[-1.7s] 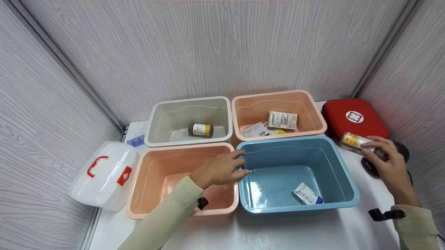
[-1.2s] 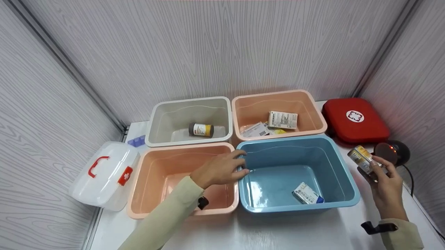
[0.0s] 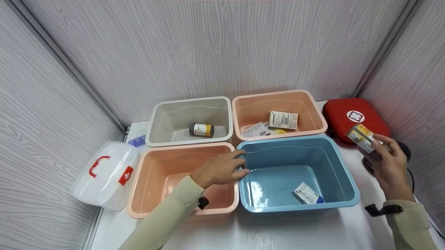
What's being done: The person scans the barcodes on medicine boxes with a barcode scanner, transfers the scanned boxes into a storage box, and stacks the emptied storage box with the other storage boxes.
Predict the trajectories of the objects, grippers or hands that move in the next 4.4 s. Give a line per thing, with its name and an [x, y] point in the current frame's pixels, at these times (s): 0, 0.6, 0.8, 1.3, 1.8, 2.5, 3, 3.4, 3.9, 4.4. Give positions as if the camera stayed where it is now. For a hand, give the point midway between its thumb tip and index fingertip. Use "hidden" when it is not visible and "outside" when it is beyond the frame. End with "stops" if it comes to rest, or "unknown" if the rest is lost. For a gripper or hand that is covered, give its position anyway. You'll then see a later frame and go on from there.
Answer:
medicine bottle with gray cap and yellow-white label: [366, 140] [302, 101] [275, 100] [230, 116] [220, 122] stops
white and blue medicine box: [308, 195] [308, 195] [308, 195] [308, 195] [308, 195] [308, 195] [308, 195] [306, 196] [296, 181] [288, 152]
right hand: [369, 134] [300, 94] [274, 92] [229, 106] [219, 104] [258, 146] [287, 179] [292, 190] [288, 173] [289, 149]

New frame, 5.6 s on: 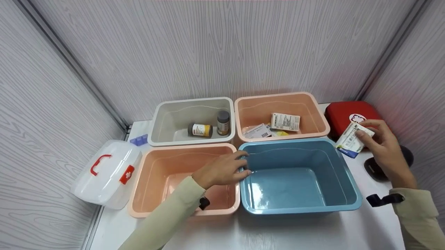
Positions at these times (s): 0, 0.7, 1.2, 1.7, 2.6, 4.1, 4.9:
white and blue medicine box: [354, 140] [370, 159] [367, 167] [367, 136] [285, 108] [252, 123] [252, 123]
right hand: [355, 126] [372, 148] [368, 158] [368, 128] [281, 99] [274, 120] [317, 135]

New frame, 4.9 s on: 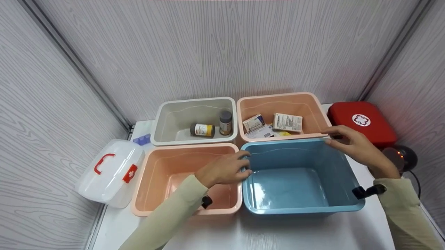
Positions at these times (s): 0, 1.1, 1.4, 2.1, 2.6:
blue plastic storage box: [300, 176] [300, 176] [299, 176] [301, 174] [307, 165]
left hand: [247, 168] [248, 161] [246, 156] [247, 150] [248, 139]
right hand: [320, 135] [342, 172] [341, 175] [347, 173] [360, 163]

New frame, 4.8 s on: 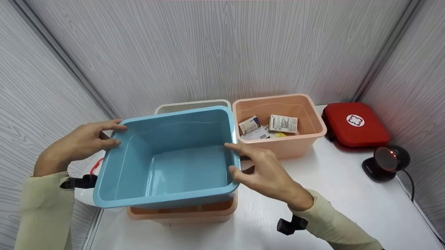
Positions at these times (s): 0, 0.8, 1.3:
blue plastic storage box: [172, 159] [180, 178] [182, 181]
left hand: [122, 133] [139, 154] [142, 157]
right hand: [225, 153] [223, 175] [226, 179]

